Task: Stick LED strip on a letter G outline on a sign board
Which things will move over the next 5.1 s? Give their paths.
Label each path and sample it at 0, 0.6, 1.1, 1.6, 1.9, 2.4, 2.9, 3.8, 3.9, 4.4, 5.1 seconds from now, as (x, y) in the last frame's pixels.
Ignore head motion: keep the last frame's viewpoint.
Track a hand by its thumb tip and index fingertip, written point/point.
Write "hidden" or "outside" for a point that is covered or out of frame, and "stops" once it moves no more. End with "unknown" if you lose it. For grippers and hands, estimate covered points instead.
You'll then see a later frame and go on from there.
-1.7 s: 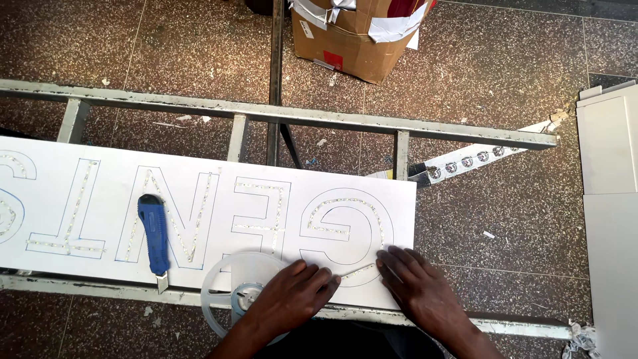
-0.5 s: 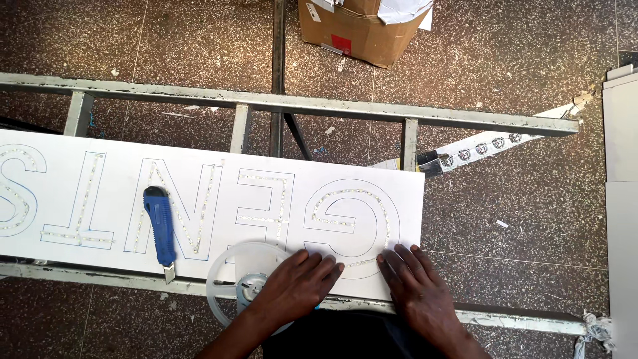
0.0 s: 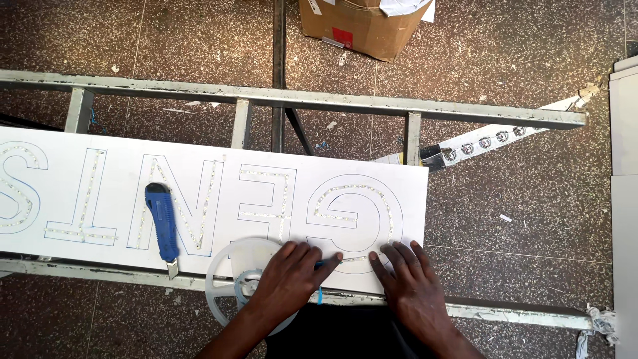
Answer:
translucent plastic LED strip reel: (252, 285) (259, 285) (253, 282) (254, 265) (266, 245) (252, 233) (200, 208) (188, 197) (186, 193) (179, 183) (210, 185)
LED strip with blue backing: (355, 259) (344, 264) (340, 265) (342, 259) (345, 259) (345, 257) (347, 258) (346, 259) (347, 259) (345, 258) (345, 270)
left hand: (310, 259)/(341, 254) (246, 256)/(211, 239) (221, 309)/(224, 298) (184, 264)/(217, 247) (197, 239)/(242, 214) (187, 224)/(205, 205) (219, 213)/(217, 206) (141, 233)/(162, 247) (143, 236)/(166, 211) (217, 221)/(223, 215) (299, 236)/(297, 229)

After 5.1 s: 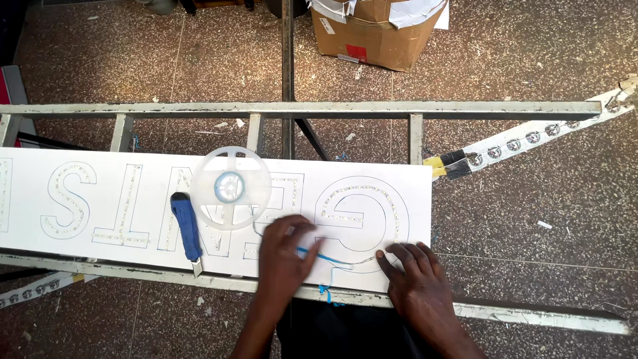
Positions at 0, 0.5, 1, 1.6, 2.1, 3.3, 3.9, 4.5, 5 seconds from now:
LED strip with blue backing: (355, 264) (362, 256) (356, 254) (361, 260) (361, 257) (333, 255) (323, 254) (314, 241) (314, 233)
left hand: (308, 230)/(306, 223) (336, 252)/(341, 258) (318, 246)/(333, 244) (346, 261)/(341, 260) (336, 258)/(339, 263) (306, 252)/(321, 254) (302, 245)/(308, 244) (298, 225)/(303, 222) (309, 213)/(316, 212)
right hand: (400, 277)/(380, 256) (399, 275)/(379, 253) (402, 276)/(381, 253) (396, 275)/(378, 252) (395, 276)/(379, 253) (371, 272)/(350, 250) (364, 274)/(340, 257) (357, 270)/(326, 252) (346, 267)/(323, 247)

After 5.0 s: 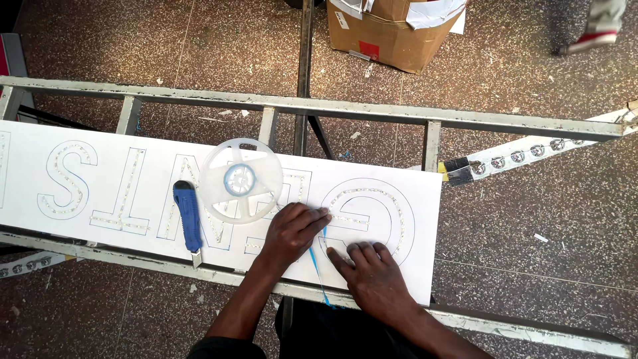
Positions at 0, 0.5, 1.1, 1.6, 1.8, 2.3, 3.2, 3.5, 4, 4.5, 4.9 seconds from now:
blue utility knife: (189, 218) (189, 218) (189, 218) (189, 218) (189, 218) (189, 218) (189, 218) (189, 218) (189, 218) (189, 218) (170, 239)
LED strip with blue backing: (325, 235) (324, 240) (323, 238) (327, 231) (328, 231) (330, 235) (331, 227) (330, 225) (328, 222) (332, 216) (326, 212)
left hand: (323, 215)/(330, 215) (306, 254)/(318, 206) (330, 242)/(320, 241) (331, 235)/(323, 229) (332, 235)/(326, 226) (333, 232)/(325, 222) (335, 227)/(325, 219) (335, 225)/(327, 213) (332, 226)/(324, 213) (337, 219)/(334, 205) (330, 232)/(327, 219)
right hand: (354, 272)/(332, 249) (365, 276)/(342, 252) (361, 274)/(342, 255) (353, 271)/(330, 250) (352, 272)/(330, 250) (356, 267)/(335, 249) (347, 266)/(334, 248) (344, 263)/(331, 242) (347, 243)/(340, 228) (197, 242)/(180, 243) (156, 251)/(164, 250)

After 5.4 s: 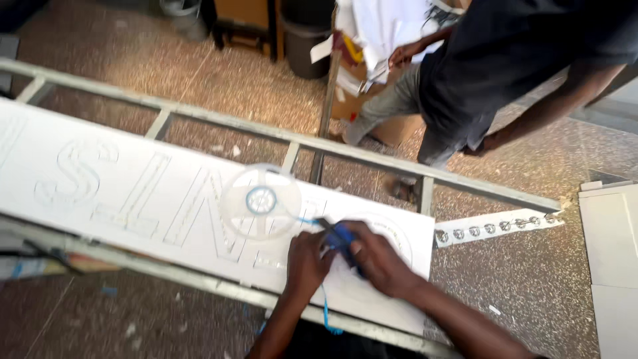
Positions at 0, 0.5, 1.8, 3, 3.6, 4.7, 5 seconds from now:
blue utility knife: (342, 244) (368, 267) (363, 271) (362, 273) hidden hidden hidden
LED strip with blue backing: (317, 222) (339, 240) stops
left hand: (328, 255)/(322, 233) (338, 247)/(337, 234) stops
right hand: (360, 247)/(336, 232) (365, 274)/(363, 262) (361, 275)/(360, 263) (363, 276)/(363, 268) stops

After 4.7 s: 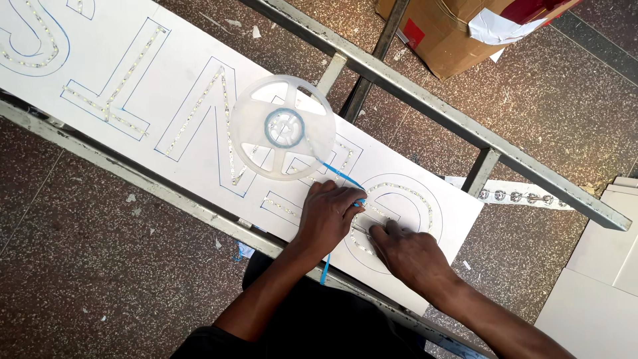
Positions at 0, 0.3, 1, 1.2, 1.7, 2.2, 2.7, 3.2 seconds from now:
translucent plastic LED strip reel: (284, 128) (284, 128) (284, 128) (284, 128) (284, 128) (284, 128) (284, 128) (273, 150)
blue utility knife: hidden hidden (419, 210) (430, 209) (369, 224) (343, 228) (376, 230) (450, 234)
LED strip with blue backing: (363, 199) (363, 198) (342, 172) (332, 167) (290, 219) (300, 229) (289, 229) (338, 215)
left hand: (361, 205)/(363, 199) (359, 205)/(364, 198) (344, 187)/(346, 174) (334, 181)/(336, 168) (293, 227)/(292, 218) (296, 238)/(298, 229) (298, 239)/(295, 231) (278, 221)/(273, 190)
right hand: (375, 243)/(381, 239) (375, 242)/(381, 237) (402, 221)/(420, 202) (416, 203)/(424, 178) (360, 223)/(349, 197) (336, 239)/(345, 210) (368, 216)/(367, 196) (461, 221)/(444, 208)

